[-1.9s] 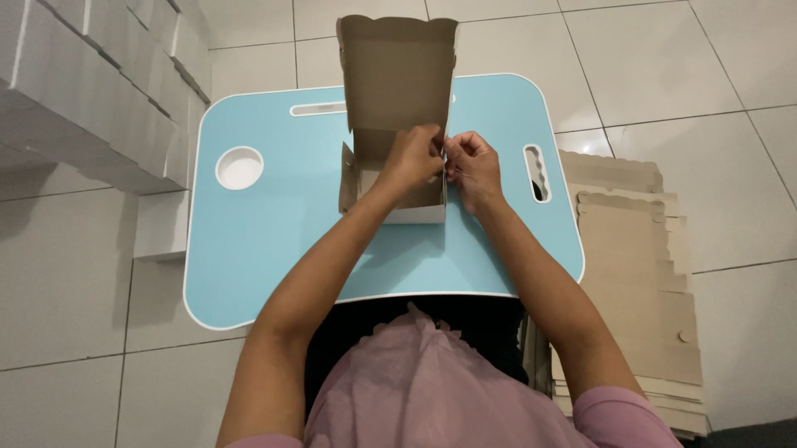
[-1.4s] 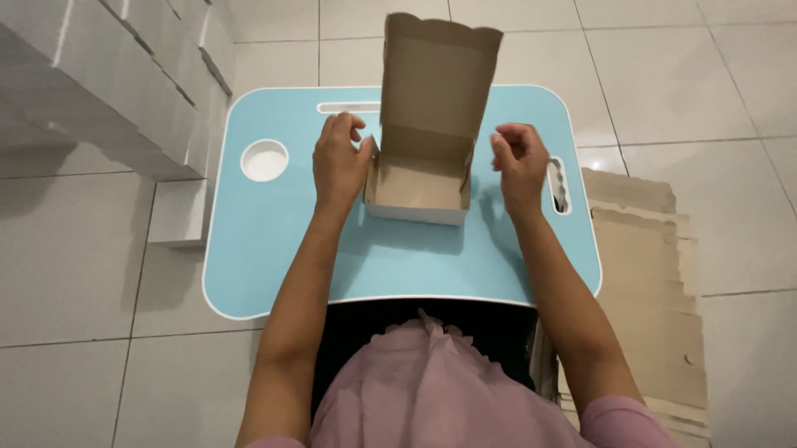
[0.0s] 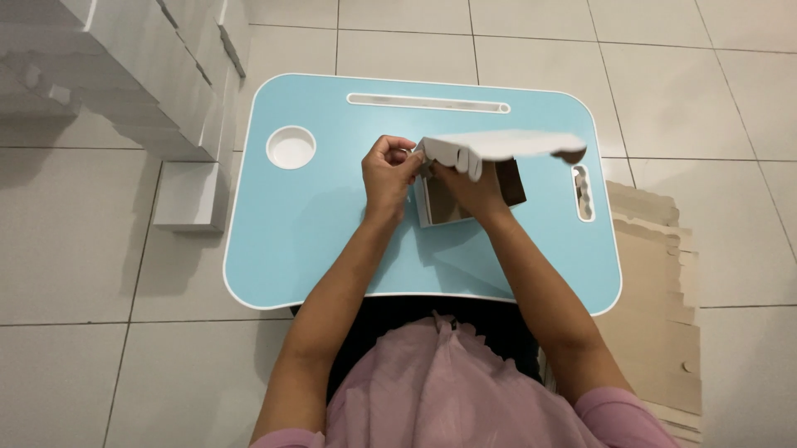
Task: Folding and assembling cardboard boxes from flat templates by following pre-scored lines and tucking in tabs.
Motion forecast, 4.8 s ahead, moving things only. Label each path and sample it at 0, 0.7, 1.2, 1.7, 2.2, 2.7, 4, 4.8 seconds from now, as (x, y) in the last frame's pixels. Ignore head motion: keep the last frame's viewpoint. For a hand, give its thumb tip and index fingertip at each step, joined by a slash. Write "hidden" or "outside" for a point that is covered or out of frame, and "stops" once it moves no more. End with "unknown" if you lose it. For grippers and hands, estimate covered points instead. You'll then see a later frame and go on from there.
white cardboard box: (473, 177) (475, 177) (464, 175) (463, 157) (457, 145) (448, 147) (481, 163) (517, 164)
left hand: (422, 156)/(415, 148) (423, 153)/(412, 148) (409, 165)/(420, 127) (409, 123)/(412, 105) (450, 106)/(444, 81) (505, 113)/(512, 98) (450, 123)/(435, 111) (471, 155)/(473, 152)
right hand: (434, 147)/(442, 153) (436, 176)/(448, 154) (434, 155)/(437, 166) (558, 111)/(599, 62) (493, 116)/(524, 78) (516, 128)/(515, 117) (571, 114)/(575, 126) (483, 149)/(484, 146)

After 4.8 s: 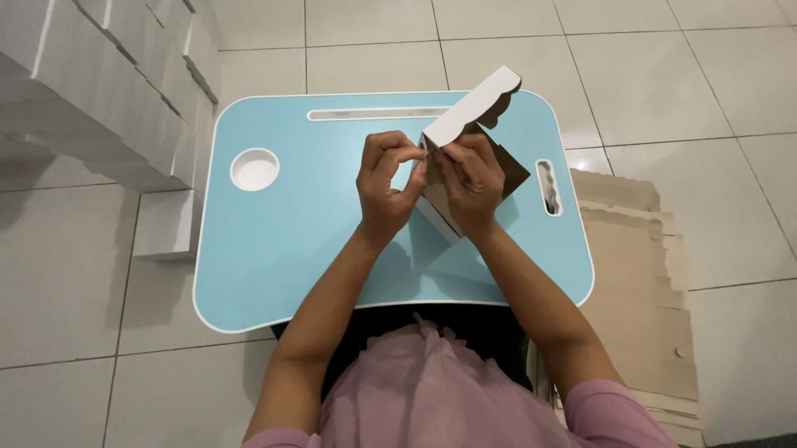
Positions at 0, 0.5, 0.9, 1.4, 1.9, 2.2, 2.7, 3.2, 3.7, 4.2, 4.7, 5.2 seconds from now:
white cardboard box: (471, 162) (468, 164) (470, 169) (474, 172) (436, 173) (430, 172) (431, 171) (427, 172) (426, 176) (444, 170) (332, 160) (131, 237)
left hand: (424, 157)/(425, 153) (422, 158)/(424, 153) (435, 165)/(432, 161) (435, 161)/(417, 164) (370, 134)/(374, 151) (375, 134)/(364, 121) (372, 146)/(383, 133) (361, 157)/(388, 130) (385, 148)/(367, 109) (402, 171)/(381, 135) (293, 181)/(244, 152) (108, 273)/(71, 283)
right hand: (437, 149)/(438, 146) (440, 158)/(436, 157) (447, 165)/(451, 160) (430, 180)/(433, 169) (509, 136)/(518, 121) (464, 160)/(469, 136) (476, 140)/(467, 141) (471, 149)/(451, 129) (480, 147)/(486, 107) (462, 179)/(466, 147) (340, 165)/(335, 134) (189, 249)/(168, 243)

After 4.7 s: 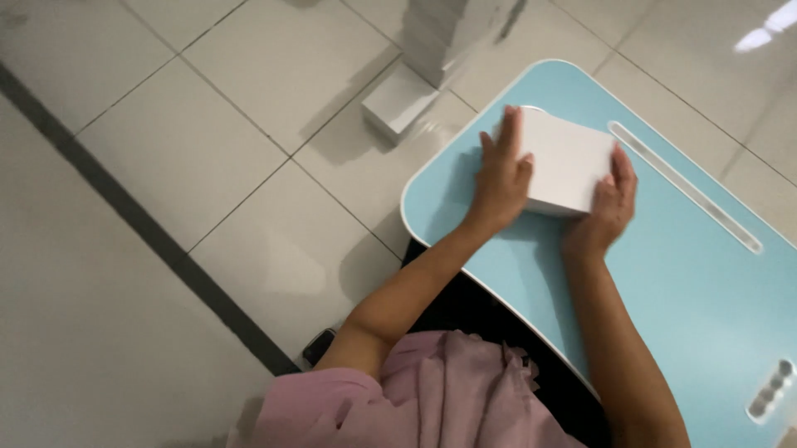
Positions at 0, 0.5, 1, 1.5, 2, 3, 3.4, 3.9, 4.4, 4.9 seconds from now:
white cardboard box: (563, 162) (335, 94) (367, 76) (376, 72) stops
left hand: (529, 160)/(518, 109) (311, 124)/(282, 112) (350, 107)/(320, 101) (359, 107)/(329, 102) (469, 186)/(489, 158) (681, 352)/(717, 340) (684, 351)/(718, 341) (686, 353)/(725, 341) (686, 353)/(725, 341) (687, 351)/(731, 341)
right hand: (601, 179)/(616, 149) (400, 153)/(390, 137) (393, 161)/(384, 152) (401, 157)/(393, 149) (519, 175)/(529, 156) (653, 366)/(699, 391) (665, 378)/(691, 392) (697, 375)/(735, 364) (721, 393)/(724, 367) (726, 387)/(729, 387)

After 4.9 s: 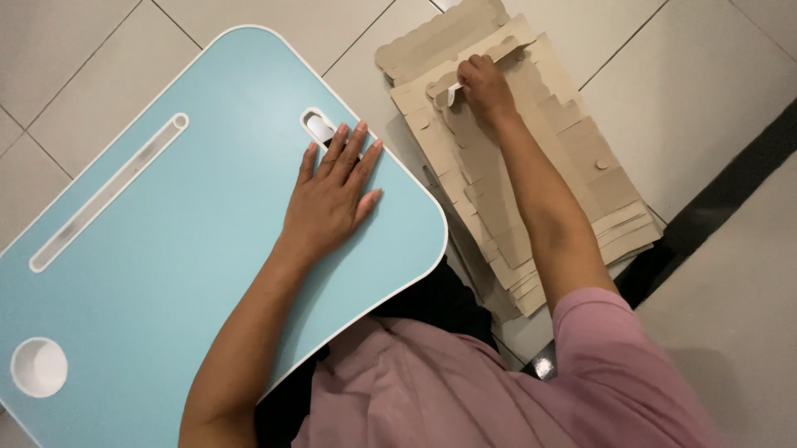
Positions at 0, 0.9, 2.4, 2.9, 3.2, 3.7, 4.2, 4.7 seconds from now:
flat brown cardboard box template: (538, 143) (548, 181) (182, 258) (178, 275) (180, 303) (177, 288) (198, 269) (195, 271)
left hand: (379, 191)/(375, 140) (338, 265)/(348, 209) (291, 353)/(234, 322) (251, 382)/(226, 354) (215, 404)/(190, 381) (276, 332)/(237, 310) (271, 359)/(201, 336) (277, 340)/(204, 314)
right hand: (466, 81)/(464, 82) (642, 42)/(630, 60) (291, 362)/(242, 312) (341, 303)/(302, 275) (330, 288)/(314, 275) (270, 253)/(246, 231) (312, 294)/(296, 229) (298, 293)/(273, 230)

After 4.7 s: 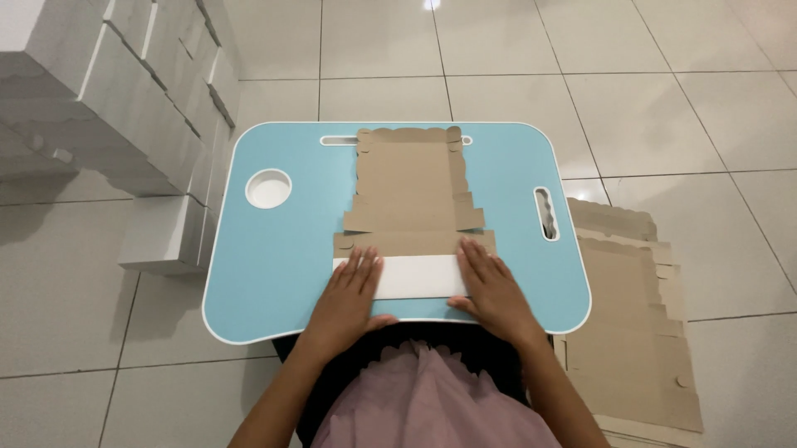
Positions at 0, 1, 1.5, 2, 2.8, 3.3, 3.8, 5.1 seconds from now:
flat brown cardboard box template: (413, 230) (419, 240) (411, 239) (409, 237) (409, 238) (407, 231) (402, 231) (402, 216)
left hand: (395, 318)/(375, 259) (368, 247)/(358, 208) (419, 277)/(417, 242) (418, 275)/(416, 238) (400, 203)/(388, 177) (382, 177)/(363, 154) (378, 177)/(355, 157) (398, 193)/(389, 167)
right hand: (446, 299)/(463, 249) (490, 230)/(504, 203) (423, 227)/(410, 209) (400, 179)/(408, 174) (403, 180)/(406, 185) (420, 200)/(424, 177) (400, 212)/(402, 186) (406, 204)/(408, 180)

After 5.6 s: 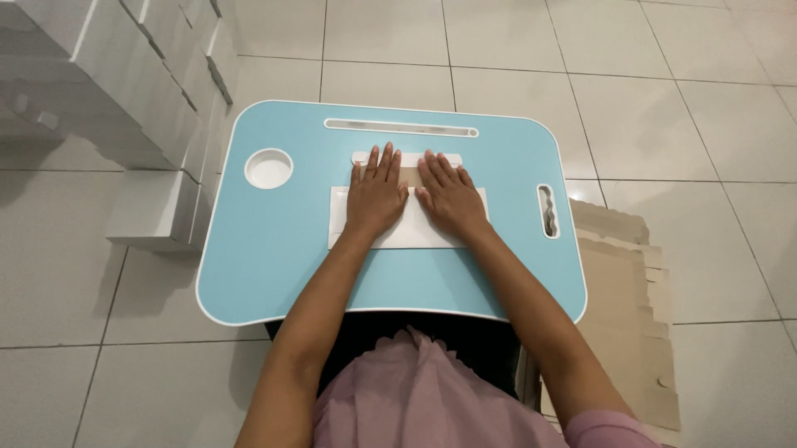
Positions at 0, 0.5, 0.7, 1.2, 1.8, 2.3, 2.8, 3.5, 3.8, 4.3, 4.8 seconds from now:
flat brown cardboard box template: (408, 207) (400, 212) (401, 215) (404, 211) (404, 214) (418, 205) (413, 227) (408, 234) (413, 234) (420, 231) (429, 232)
left hand: (404, 183)/(398, 155) (378, 221)/(370, 190) (380, 221)/(372, 190) (393, 219)/(388, 186) (358, 254)/(348, 200) (359, 224)/(355, 225) (416, 294)/(414, 254) (355, 309)/(332, 253) (356, 309)/(343, 264) (346, 316)/(349, 311) (376, 313)/(370, 289)
right hand: (417, 189)/(421, 164) (393, 185)/(402, 160) (389, 222)/(387, 194) (403, 218)/(401, 190) (437, 231)/(451, 193) (488, 238)/(491, 231) (417, 304)/(425, 261) (475, 308)/(486, 259) (485, 304)/(491, 253) (505, 304)/(505, 299) (456, 316)/(448, 299)

